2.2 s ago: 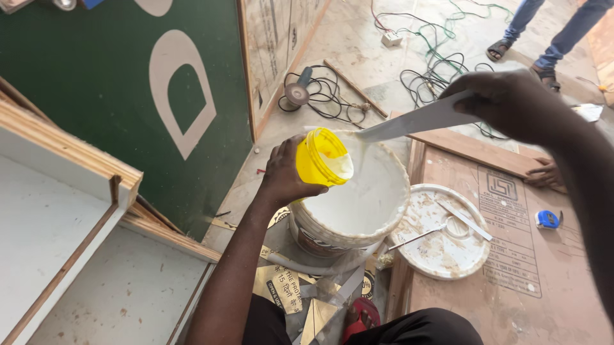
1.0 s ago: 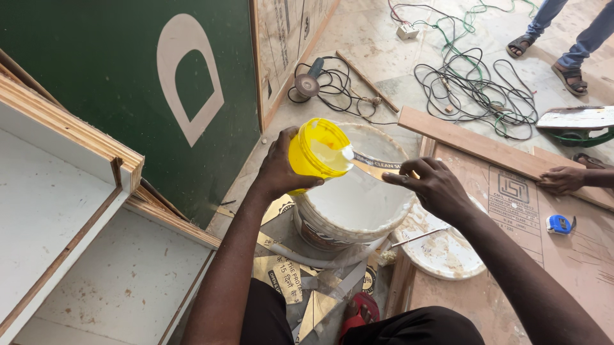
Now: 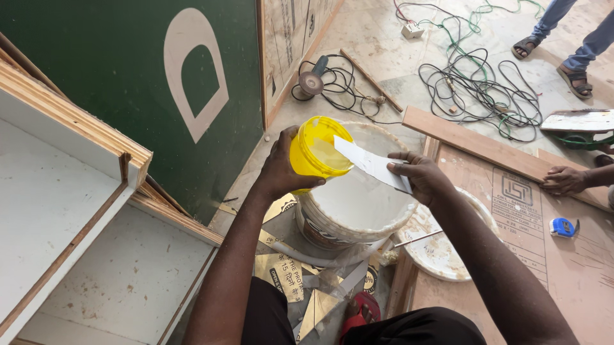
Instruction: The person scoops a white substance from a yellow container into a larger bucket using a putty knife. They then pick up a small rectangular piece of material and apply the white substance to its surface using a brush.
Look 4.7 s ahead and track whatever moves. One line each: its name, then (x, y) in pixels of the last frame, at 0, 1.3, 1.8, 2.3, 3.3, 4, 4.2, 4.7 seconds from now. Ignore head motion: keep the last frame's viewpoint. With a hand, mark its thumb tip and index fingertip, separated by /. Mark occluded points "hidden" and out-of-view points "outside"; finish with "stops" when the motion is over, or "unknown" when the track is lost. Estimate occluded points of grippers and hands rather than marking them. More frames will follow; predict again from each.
tapered grey laminate scraper: (374, 165) (357, 159) (379, 170) (413, 158) (406, 170) (376, 175) (407, 172) (388, 174)
right hand: (392, 166)/(389, 157) (389, 184)/(371, 174) (411, 193)/(393, 185) (433, 179)/(430, 164) (431, 184)/(429, 171) (403, 197)/(387, 189) (441, 183)/(435, 174) (411, 174)/(401, 164)

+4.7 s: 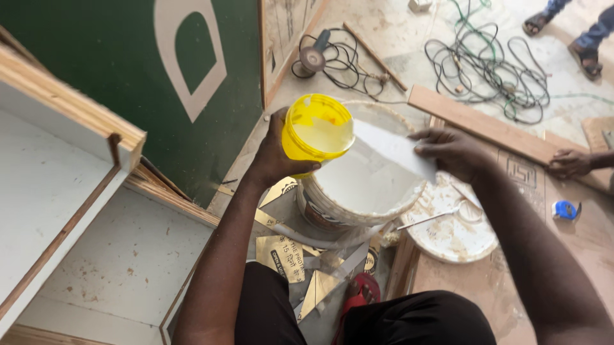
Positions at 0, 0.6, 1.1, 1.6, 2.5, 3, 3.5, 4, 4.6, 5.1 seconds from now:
yellow plastic container: (318, 129) (327, 119) (331, 120) (340, 118) (333, 125) (331, 126) (330, 125) (325, 127) (319, 126) (315, 130)
tapered grey laminate scraper: (395, 150) (359, 178) (339, 193) (407, 145) (368, 135) (374, 141) (410, 153) (375, 148) (417, 150) (358, 138)
left hand: (318, 167)/(293, 113) (323, 161)/(297, 95) (327, 162)/(302, 96) (334, 158)/(319, 94) (330, 163)/(311, 99) (328, 163)/(310, 102) (327, 163)/(308, 101) (324, 164)/(303, 104) (317, 165)/(296, 107) (314, 168)/(295, 108)
right hand: (420, 150)/(410, 140) (333, 151)/(325, 142) (312, 174)/(303, 163) (426, 129)/(416, 122) (392, 146)/(388, 141) (404, 154)/(384, 151) (441, 157)/(422, 152) (393, 148)/(385, 141) (441, 156)/(439, 137) (382, 164)/(366, 154)

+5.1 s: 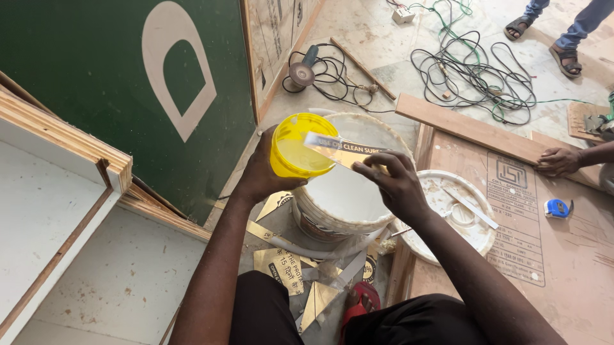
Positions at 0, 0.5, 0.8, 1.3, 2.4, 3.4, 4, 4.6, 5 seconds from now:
yellow plastic container: (304, 147) (303, 149) (303, 152) (304, 137) (321, 133) (329, 141) (321, 142) stops
tapered grey laminate scraper: (345, 151) (379, 158) (388, 151) (361, 161) (358, 183) (369, 134) (360, 148) (392, 135) (371, 150)
left hand: (306, 183)/(284, 127) (304, 186)/(282, 129) (304, 187)/(280, 128) (307, 175)/(277, 119) (321, 169)/(293, 110) (328, 178)/(304, 117) (323, 179)/(298, 120) stops
right hand: (372, 174)/(354, 166) (409, 171)/(387, 169) (423, 158)/(415, 154) (376, 149)/(372, 143) (357, 168)/(346, 165) (404, 142)/(398, 133) (393, 163)/(369, 159) (430, 151)/(417, 141) (390, 148)/(385, 140)

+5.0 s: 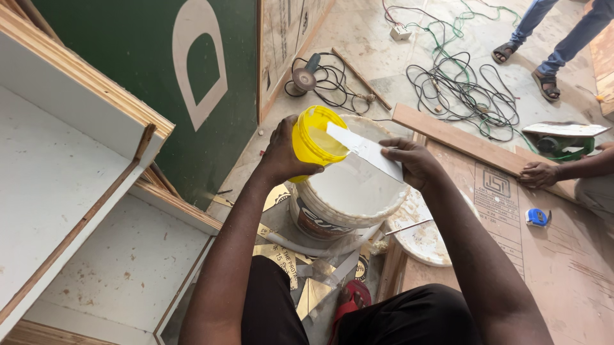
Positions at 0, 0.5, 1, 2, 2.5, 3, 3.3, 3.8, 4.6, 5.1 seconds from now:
yellow plastic container: (320, 137) (320, 135) (317, 135) (312, 135) (311, 134) (313, 132) (314, 129) (311, 128) (301, 133) (305, 155)
tapered grey laminate scraper: (367, 151) (400, 169) (348, 137) (358, 148) (382, 163) (351, 131) (351, 131) (371, 145) (356, 153) (397, 157)
left hand: (320, 173)/(298, 116) (319, 172)/(297, 116) (318, 172)/(297, 117) (315, 171)/(292, 116) (312, 171)/(289, 116) (312, 169)/(290, 116) (315, 165)/(293, 112) (313, 165)/(291, 110) (303, 170)/(278, 116) (310, 186)/(282, 132)
right hand: (386, 150)/(381, 143) (417, 160)/(410, 154) (367, 163)/(364, 156) (373, 146)/(367, 142) (395, 160)/(389, 157) (367, 149)/(364, 138) (372, 164)/(359, 146) (389, 173)/(378, 157) (367, 154)/(361, 147) (414, 161)/(411, 151)

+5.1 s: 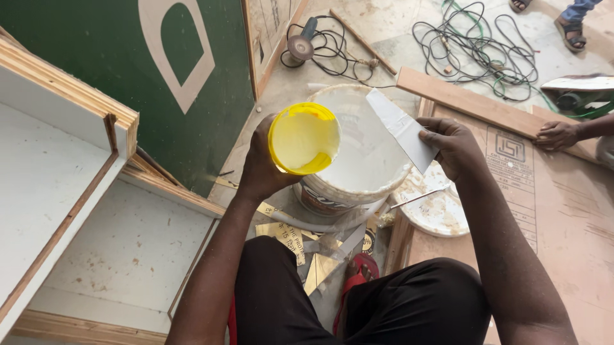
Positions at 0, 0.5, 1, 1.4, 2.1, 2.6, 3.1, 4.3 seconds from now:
yellow plastic container: (303, 139) (297, 144) (288, 144) (284, 128) (268, 146) (277, 159) (275, 161) (271, 161)
tapered grey laminate scraper: (403, 131) (392, 137) (393, 131) (396, 142) (493, 197) (476, 188) (473, 170) (373, 146)
stained white bucket lid: (434, 195) (434, 195) (434, 195) (434, 195) (434, 195) (434, 195) (434, 195) (441, 173)
left hand: (311, 170)/(276, 117) (308, 174)/(270, 124) (302, 175)/(263, 127) (300, 163)/(260, 121) (296, 183)/(275, 137) (306, 193)/(282, 144) (304, 193)/(280, 146) (298, 193)/(273, 147)
right hand: (422, 134)/(418, 124) (412, 143)/(409, 133) (409, 141)/(410, 126) (417, 146)/(420, 131) (474, 224)/(474, 218) (459, 215)/(462, 210) (454, 197)/(457, 194) (470, 212)/(485, 210)

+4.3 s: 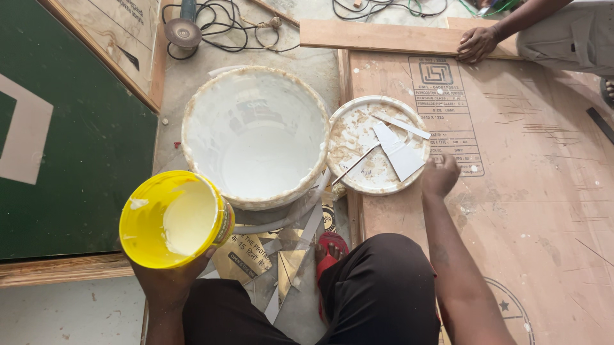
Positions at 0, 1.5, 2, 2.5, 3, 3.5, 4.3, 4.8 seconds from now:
yellow plastic container: (176, 219) (96, 204) (98, 209) (177, 176) (225, 163) (209, 173) stops
stained white bucket lid: (377, 145) (262, 156) (251, 181) (263, 172) (268, 164) (262, 158) (268, 161) (255, 164)
left hand: (215, 247)/(164, 210) (153, 225)/(61, 207) (155, 228)/(63, 213) (215, 203)/(143, 169) (250, 194)/(189, 154) (181, 184)/(165, 160) (172, 144)/(158, 134) (175, 142)/(163, 133)
right hand: (431, 161)/(445, 153) (338, 156)/(346, 159) (321, 175)/(333, 175) (325, 166)/(338, 167) (327, 160)/(340, 156) (323, 158)/(334, 153) (359, 69)/(356, 54) (310, 101)/(317, 93)

